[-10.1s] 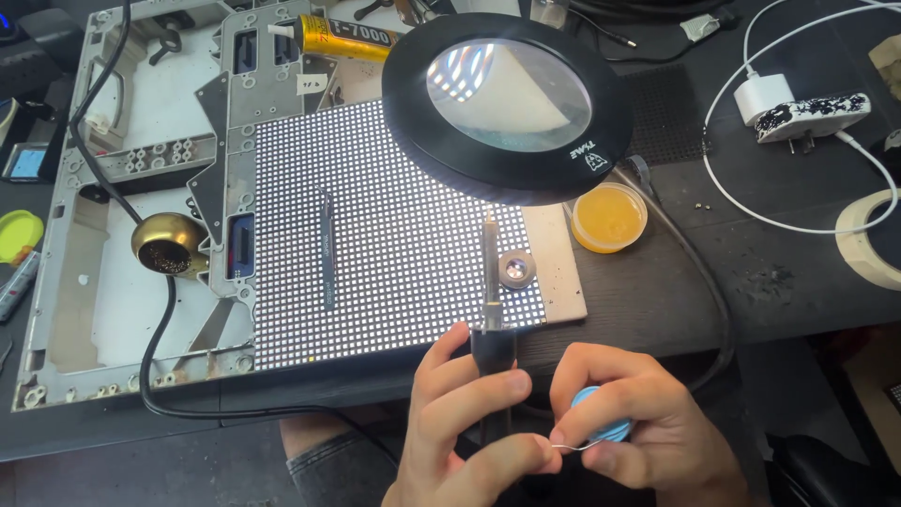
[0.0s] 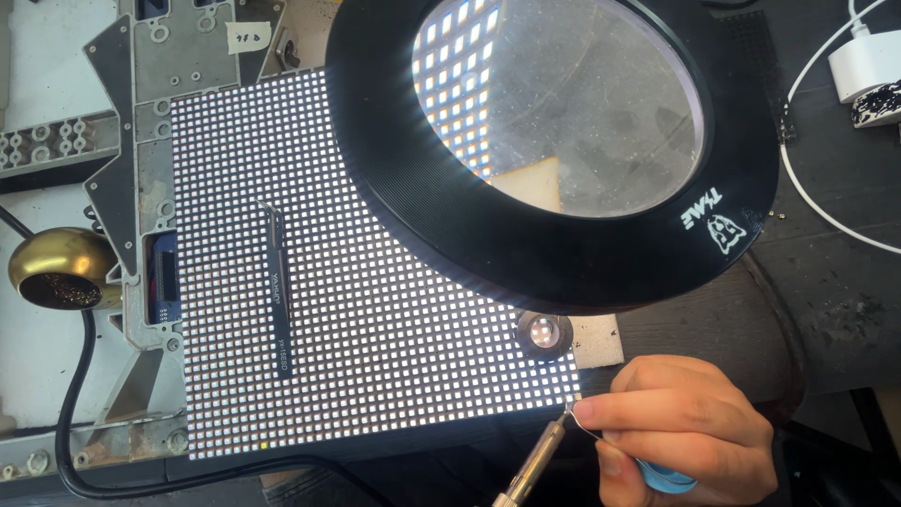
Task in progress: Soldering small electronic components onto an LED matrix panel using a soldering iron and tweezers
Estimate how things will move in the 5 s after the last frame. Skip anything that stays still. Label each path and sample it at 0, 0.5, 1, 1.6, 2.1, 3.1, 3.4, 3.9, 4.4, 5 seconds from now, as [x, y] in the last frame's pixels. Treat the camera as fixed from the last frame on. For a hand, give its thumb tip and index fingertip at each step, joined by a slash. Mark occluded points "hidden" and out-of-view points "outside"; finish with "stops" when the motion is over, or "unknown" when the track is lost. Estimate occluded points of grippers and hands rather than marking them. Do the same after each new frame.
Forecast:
solder wire tube with blue cap: [662, 470] [670, 468] [683, 452] [677, 447] stops
right hand: [597, 438]/[606, 444] [604, 429]/[616, 440] [626, 436]/[634, 431] [619, 435]/[623, 428] [615, 437]/[621, 431] stops

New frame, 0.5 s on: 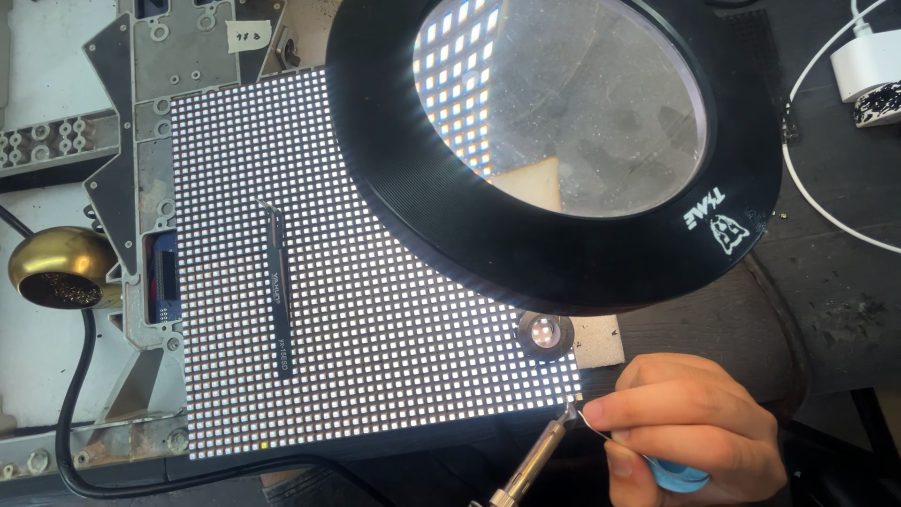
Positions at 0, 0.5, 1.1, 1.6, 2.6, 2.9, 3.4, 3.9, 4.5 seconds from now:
solder wire tube with blue cap: [674, 468] [687, 451] [681, 446] stops
right hand: [608, 428]/[620, 439] [630, 435]/[637, 430] [622, 435]/[627, 427] [618, 436]/[625, 430] stops

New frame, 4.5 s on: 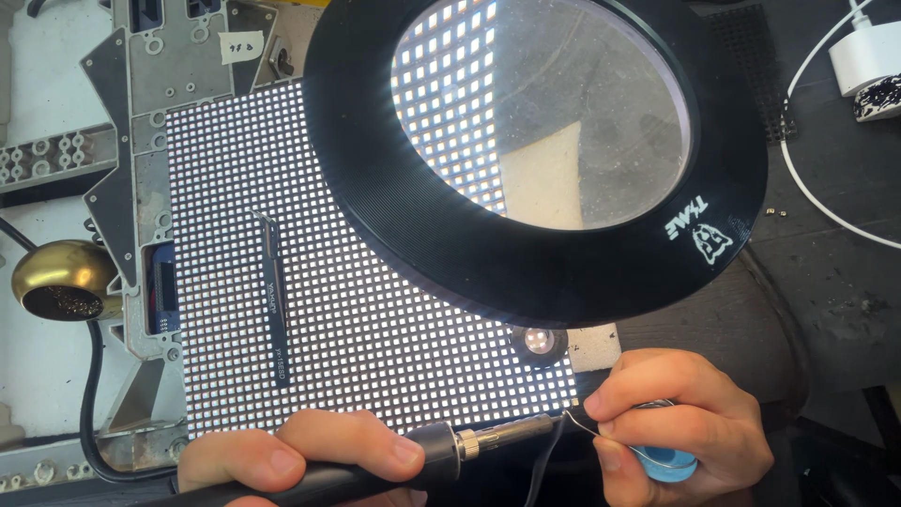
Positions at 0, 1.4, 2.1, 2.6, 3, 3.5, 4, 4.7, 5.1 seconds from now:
black-handled soldering iron: [415, 459] outside outside outside outside [387, 485] [416, 457] [422, 451] [422, 451]
left hand: [240, 491]/[284, 462] outside outside outside outside outside/[291, 474] [227, 503]/[294, 460] [239, 496]/[297, 457] [251, 490]/[303, 452]
right hand: [600, 434]/[604, 433] [415, 390]/[403, 424] unknown

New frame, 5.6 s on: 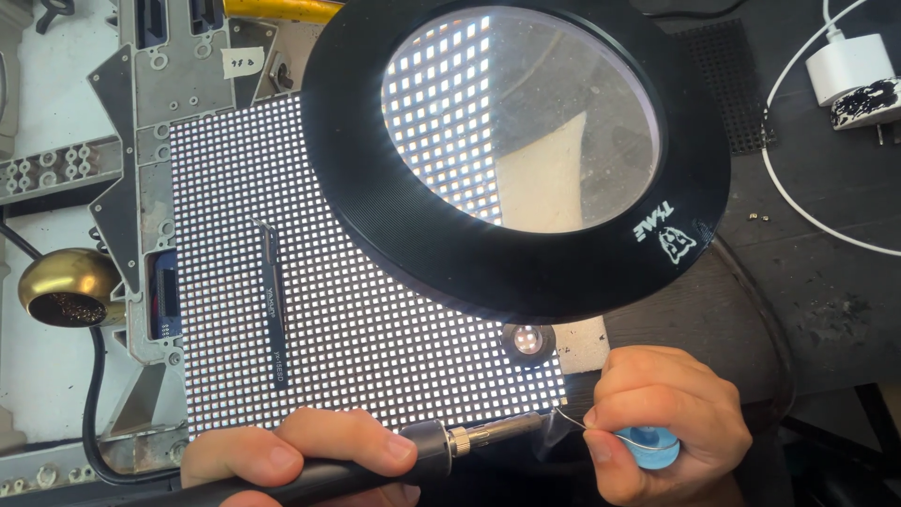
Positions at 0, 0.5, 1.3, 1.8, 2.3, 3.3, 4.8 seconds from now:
black-handled soldering iron: [404, 458] [403, 460] [406, 464] outside outside [389, 481] [393, 478]
left hand: [246, 488]/[286, 456] [245, 490]/[283, 459] outside/[281, 478] outside outside outside/[276, 483] outside/[274, 478]

